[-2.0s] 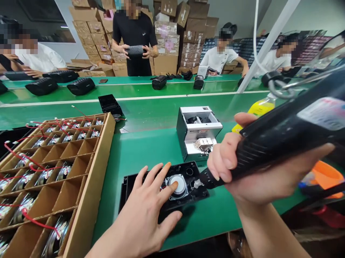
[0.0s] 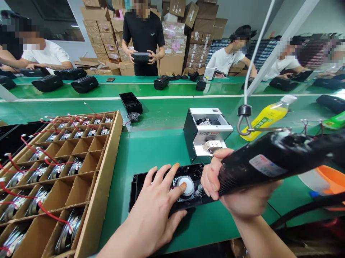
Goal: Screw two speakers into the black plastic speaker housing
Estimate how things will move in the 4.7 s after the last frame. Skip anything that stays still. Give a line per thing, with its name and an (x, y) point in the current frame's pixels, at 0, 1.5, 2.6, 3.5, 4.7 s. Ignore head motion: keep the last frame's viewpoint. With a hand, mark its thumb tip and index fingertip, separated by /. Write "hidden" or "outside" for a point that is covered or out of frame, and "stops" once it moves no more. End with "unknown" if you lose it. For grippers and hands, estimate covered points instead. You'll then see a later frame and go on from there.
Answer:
black electric screwdriver: (261, 162) (257, 179) (217, 183) (317, 106) (226, 186)
left hand: (186, 209)/(187, 189) (173, 215)/(181, 185) (173, 219)/(181, 188) (159, 215)/(169, 183) (162, 219)/(167, 186)

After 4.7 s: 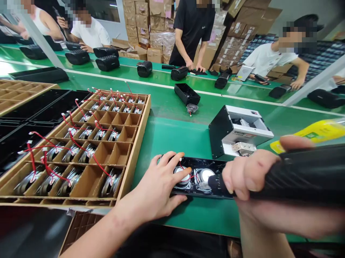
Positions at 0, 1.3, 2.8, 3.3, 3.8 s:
black electric screwdriver: (299, 178) (281, 180) hidden hidden hidden
left hand: (183, 197)/(191, 172) (184, 198)/(191, 172) (170, 191)/(181, 168) (176, 198)/(180, 169) (178, 201)/(179, 169)
right hand: outside/(291, 139) (295, 205)/(224, 164) unknown

